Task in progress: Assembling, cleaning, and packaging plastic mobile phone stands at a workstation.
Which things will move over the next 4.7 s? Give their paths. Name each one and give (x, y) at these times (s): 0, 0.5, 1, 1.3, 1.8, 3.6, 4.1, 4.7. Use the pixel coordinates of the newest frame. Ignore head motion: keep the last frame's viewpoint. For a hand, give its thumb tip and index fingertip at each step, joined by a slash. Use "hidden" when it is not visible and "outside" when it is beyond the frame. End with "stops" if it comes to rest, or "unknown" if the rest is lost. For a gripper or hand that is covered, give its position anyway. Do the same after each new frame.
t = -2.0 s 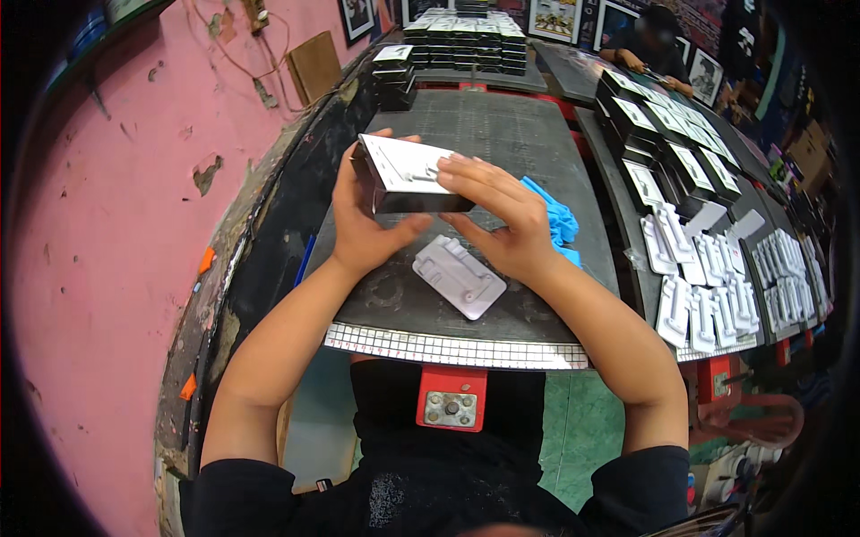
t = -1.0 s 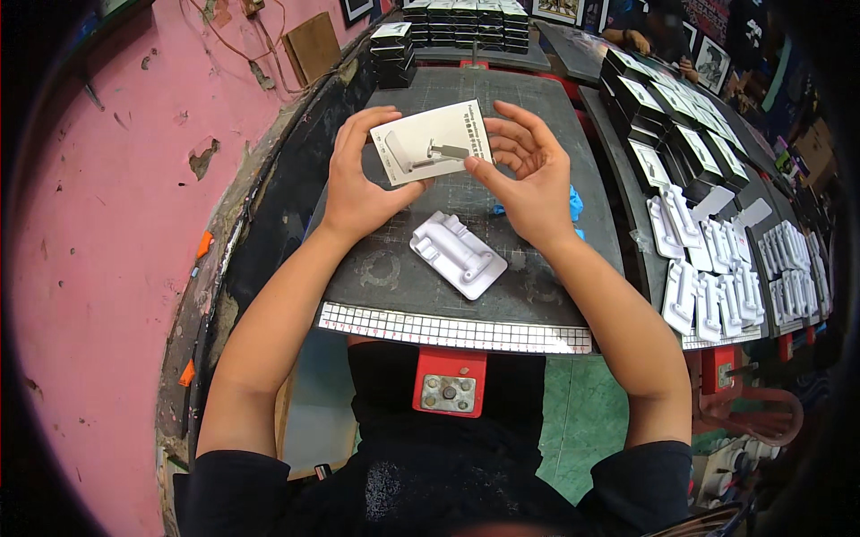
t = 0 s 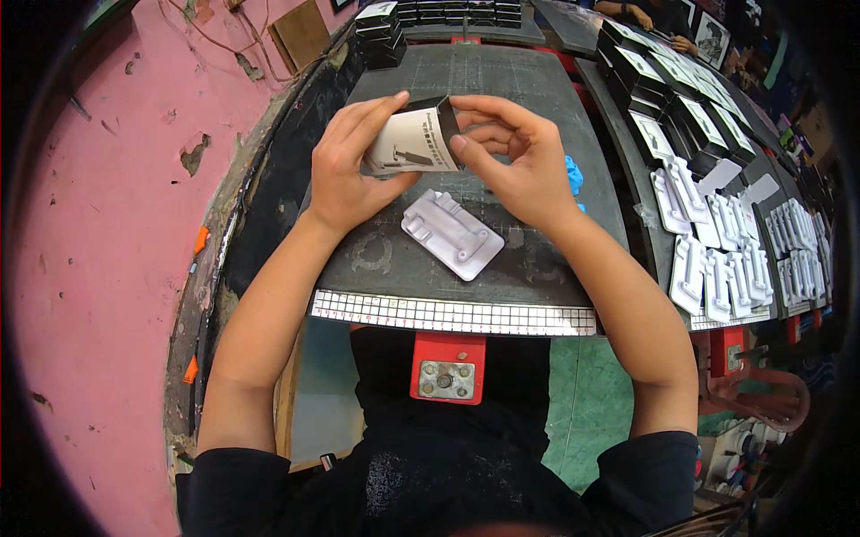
black and white product box: (413, 138) (421, 140) (400, 114) (383, 105) (399, 119) (417, 137) (417, 142) (419, 145)
white folding phone stand: (451, 235) (451, 235) (451, 235) (447, 231) (457, 200) (474, 117) (478, 120) (463, 123)
left hand: (407, 165)/(407, 96) (412, 165)/(415, 105) (406, 149)/(376, 85) (396, 133)/(350, 69) (406, 148)/(417, 100) (418, 159)/(422, 88) (420, 160)/(426, 100) (430, 165)/(427, 101)
right hand: (450, 147)/(450, 106) (469, 137)/(457, 101) (473, 126)/(489, 104) (445, 254)/(444, 191) (445, 226)/(440, 180) (490, 100)/(497, 85) (487, 99)/(498, 89) (442, 132)/(463, 116)

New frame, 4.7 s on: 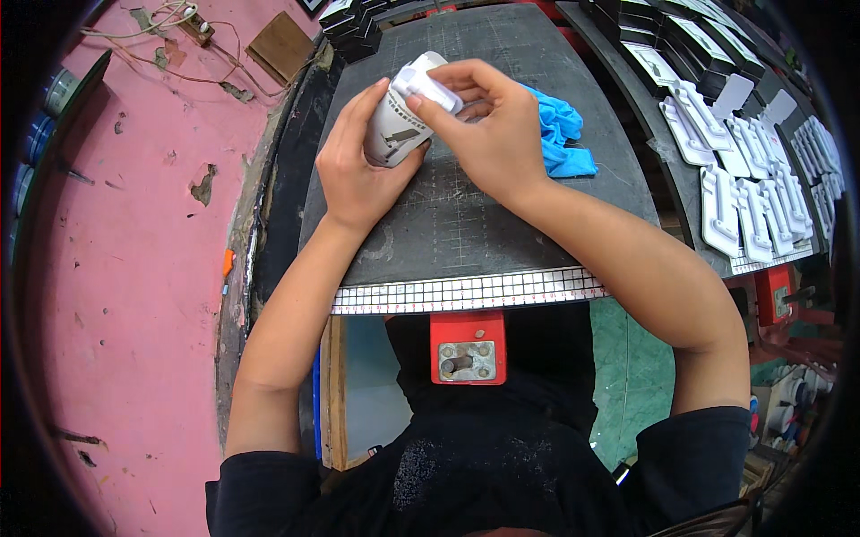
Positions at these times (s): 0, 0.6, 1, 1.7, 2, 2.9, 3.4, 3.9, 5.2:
black and white product box: (398, 125) (402, 109) (396, 121) (402, 129) (410, 111) (413, 29) (400, 38) (385, 41) hidden
white folding phone stand: (425, 91) (404, 100) (393, 105) hidden hidden hidden hidden hidden hidden
left hand: (418, 142)/(392, 79) (414, 136)/(377, 70) (413, 146)/(363, 80) (429, 151)/(368, 75) (435, 132)/(375, 62) (425, 37)/(410, 21) (408, 53)/(419, 26) (378, 56)/(402, 33) (366, 37)/(395, 25)
right hand: (412, 106)/(433, 85) (421, 122)/(410, 106) (422, 113)/(409, 55) (426, 115)/(405, 86) (417, 111)/(399, 71) (706, 207)/(707, 146) (721, 247)/(723, 182) (731, 265)/(733, 195) (793, 211)/(801, 207)

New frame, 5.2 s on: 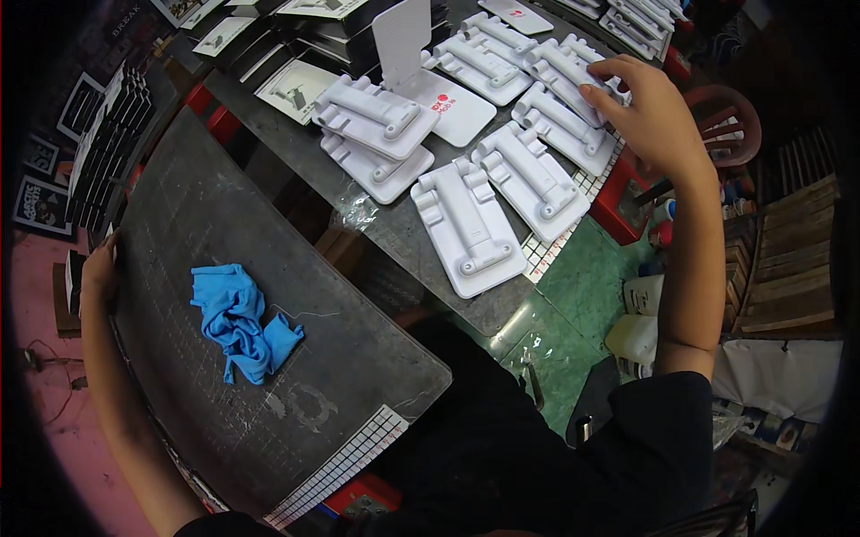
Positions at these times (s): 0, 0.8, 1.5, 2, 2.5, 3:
white folding phone stand with red logo: (575, 78) (208, 410) (229, 420) (224, 434) (221, 426) (250, 432)
left hand: (107, 264)/(115, 229) (216, 498)/(168, 379) (202, 442)/(220, 368) (198, 460)/(266, 396) (205, 481)/(287, 409) (293, 479)/(249, 409)
right hand: (589, 86)/(599, 67) (250, 417)/(245, 377) (236, 429)/(254, 402) (228, 433)/(187, 400) (215, 385)/(201, 343) (240, 430)/(190, 402)

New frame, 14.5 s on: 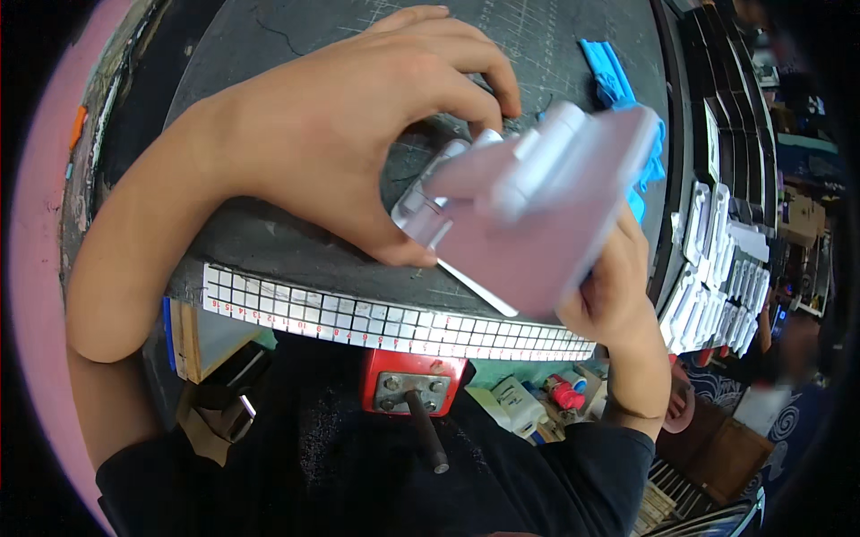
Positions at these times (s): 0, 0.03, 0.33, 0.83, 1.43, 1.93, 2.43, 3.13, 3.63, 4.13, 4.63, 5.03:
white folding phone stand with red logo: (500, 214) (500, 214) (455, 187) (442, 163) (433, 170) (434, 191) (449, 190) (455, 170) (444, 180) (459, 199) (468, 231) (468, 211)
right hand: (522, 242)/(540, 225) (521, 241)/(537, 225) (516, 224)/(517, 200) (483, 189)/(491, 168) (480, 206)/(490, 190) (486, 220)/(498, 210) (487, 213)/(488, 198) (482, 207)/(487, 195) (481, 206)/(488, 192) (499, 219)/(498, 203) (609, 163)/(625, 118) (579, 143)/(597, 93)

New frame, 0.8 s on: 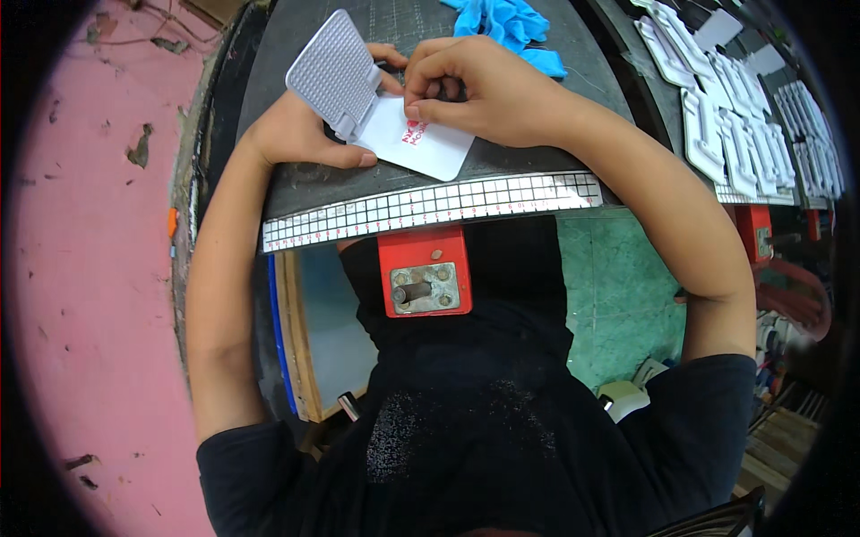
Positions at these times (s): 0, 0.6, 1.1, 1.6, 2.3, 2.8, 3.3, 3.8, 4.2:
white folding phone stand with red logo: (383, 118) (377, 124) (384, 134) (388, 127) (391, 117) (383, 124) (396, 129) (426, 151) (422, 140)
left hand: (366, 160)/(398, 94) (361, 165)/(396, 102) (371, 188)/(397, 110) (88, 261)/(188, 24) unknown
right hand: (411, 116)/(416, 104) (414, 126)/(420, 116) (423, 132)/(426, 122) (421, 128)/(420, 120) (422, 129)/(422, 120) (419, 128)/(418, 117) (429, 126)/(424, 118) (458, 42)/(436, 14) (473, 55)/(455, 19)

